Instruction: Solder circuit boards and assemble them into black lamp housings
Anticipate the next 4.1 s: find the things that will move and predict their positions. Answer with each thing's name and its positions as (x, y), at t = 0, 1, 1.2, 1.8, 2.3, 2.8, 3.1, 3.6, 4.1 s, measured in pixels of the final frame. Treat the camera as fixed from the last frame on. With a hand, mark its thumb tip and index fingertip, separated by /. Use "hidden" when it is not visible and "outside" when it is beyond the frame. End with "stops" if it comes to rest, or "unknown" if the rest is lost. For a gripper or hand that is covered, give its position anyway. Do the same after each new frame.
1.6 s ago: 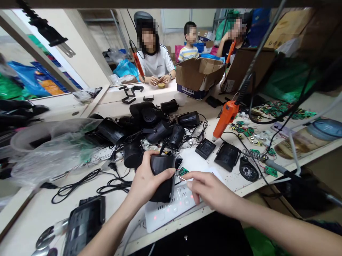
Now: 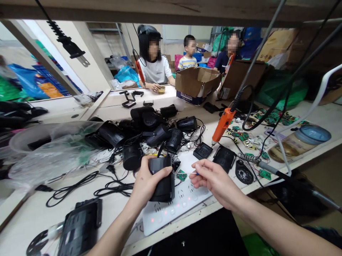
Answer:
left hand: (170, 165)/(157, 160) (169, 163)/(160, 158) (166, 160)/(160, 157) (169, 167)/(162, 164) (167, 167)/(163, 163) (169, 166)/(164, 162) (170, 167)/(156, 160) (167, 166)/(157, 162) (167, 165)/(159, 161)
right hand: (193, 163)/(195, 168) (194, 168)/(199, 181) (191, 166)/(193, 173) (194, 167)/(186, 161) (197, 160)/(196, 170) (200, 163)/(199, 173) (199, 162)/(198, 173) (199, 175)/(192, 179) (196, 167)/(199, 178)

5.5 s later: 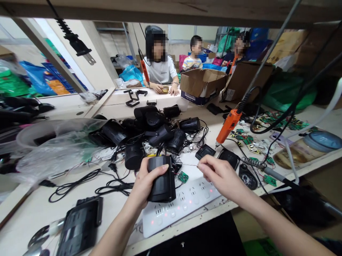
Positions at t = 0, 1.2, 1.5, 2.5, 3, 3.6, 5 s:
closed black lamp housing: (161, 179) (168, 184) (166, 181) (164, 181) (163, 179) (163, 180) (169, 82)
small blue-handled screwdriver: (193, 166) (181, 176) (189, 170) (196, 176) (194, 176) (195, 168) (226, 180)
left hand: (167, 163)/(159, 159) (174, 168)/(165, 162) (172, 165)/(162, 160) (172, 168)/(157, 160) (169, 164)/(158, 160) (169, 165)/(162, 161) (156, 79)/(161, 79)
right hand: (199, 165)/(200, 173) (185, 176)/(184, 180) (190, 173)/(190, 176) (199, 175)/(203, 185) (197, 173)/(193, 168) (202, 167)/(195, 166) (232, 180)/(230, 185)

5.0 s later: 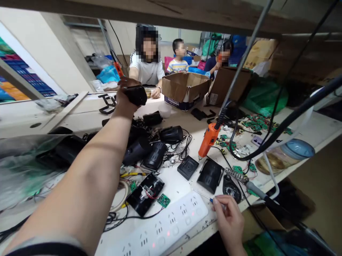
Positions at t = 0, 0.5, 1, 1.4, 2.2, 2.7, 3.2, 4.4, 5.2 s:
closed black lamp housing: (136, 95) (130, 99) (140, 92) stops
small blue-handled screwdriver: (210, 200) (210, 198) (183, 193) hidden hidden hidden hidden hidden hidden
left hand: (129, 87)/(134, 87) (130, 84)/(131, 92) (124, 85)/(121, 86) (139, 191)/(136, 181) unknown
right hand: (216, 200)/(214, 205) (214, 200)/(212, 201) (187, 193)/(183, 196) (191, 194)/(186, 200) outside outside (187, 225)/(189, 228) (147, 207)/(145, 208) (142, 210)/(138, 206)

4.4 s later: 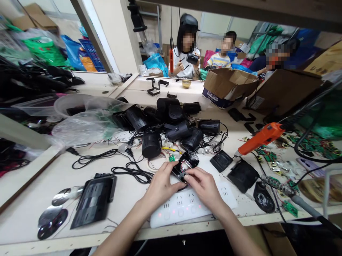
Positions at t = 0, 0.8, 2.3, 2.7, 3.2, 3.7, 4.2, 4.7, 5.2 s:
open black lamp housing with wiring and cord: (184, 167) (185, 165) (187, 166) (188, 168) (178, 167) (174, 162) (165, 156) (120, 171) (108, 183)
left hand: (182, 181)/(180, 163) (175, 178)/(180, 165) (179, 175)/(180, 161) (184, 173)/(182, 161) (181, 176)/(179, 165) (173, 169)/(171, 158) (167, 164)/(163, 156) (125, 179)/(116, 171) (112, 189)/(105, 185)
right hand: (187, 175)/(184, 176) (182, 176)/(177, 173) (189, 183)/(179, 174) (194, 183)/(185, 176) (181, 170)/(173, 167) (178, 176)/(170, 173) (163, 192)/(163, 188) (151, 172)/(149, 174) (135, 185)/(125, 182)

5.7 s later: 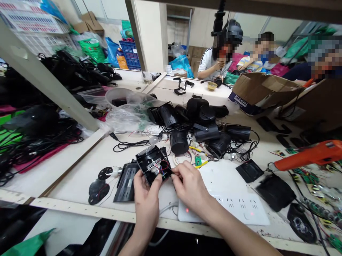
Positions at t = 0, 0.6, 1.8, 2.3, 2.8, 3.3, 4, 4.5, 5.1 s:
open black lamp housing with wiring and cord: (154, 166) (160, 164) (170, 160) (180, 161) (183, 163) (185, 164) (188, 166) (191, 168) (194, 170)
left hand: (158, 173)/(149, 167) (168, 173)/(153, 165) (175, 166)/(167, 160) (181, 168)/(180, 162) (182, 168)/(182, 163) (184, 173)/(182, 164) (185, 174)/(184, 166) (189, 174)/(187, 164) (196, 178)/(190, 168)
right hand: (176, 175)/(170, 174) (173, 173)/(174, 172) (185, 180)/(177, 170) (201, 168)/(195, 166) (190, 171)/(184, 172) (193, 173)/(186, 173) (197, 174)/(188, 170) (197, 171)/(185, 168) (211, 183)/(198, 171)

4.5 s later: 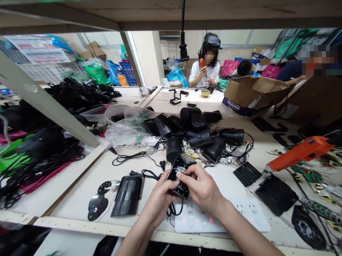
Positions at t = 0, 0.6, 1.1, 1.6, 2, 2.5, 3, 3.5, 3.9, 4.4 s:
open black lamp housing with wiring and cord: (182, 176) (185, 177) (200, 174) (193, 177) (190, 176) (189, 176) (196, 177) (195, 175) (197, 176) (197, 179)
curved black housing cover: (276, 194) (276, 194) (278, 191) (268, 191) (270, 191) (272, 192) (275, 191) (275, 191) (275, 191) (266, 186)
left hand: (180, 182)/(179, 172) (188, 186)/(183, 175) (205, 183)/(199, 172) (194, 188)/(192, 174) (181, 169)/(190, 170) (180, 169)/(190, 169) (190, 173)/(193, 175) (200, 181)/(195, 174) (204, 181)/(198, 172) (198, 184)/(195, 172)
right hand: (188, 179)/(176, 176) (201, 190)/(187, 178) (279, 201)/(280, 191) (267, 201)/(271, 180) (268, 201)/(270, 178) (264, 191)/(264, 183) (199, 185)/(193, 187) (202, 195)/(197, 198) (234, 201)/(222, 194) (261, 193)/(268, 174)

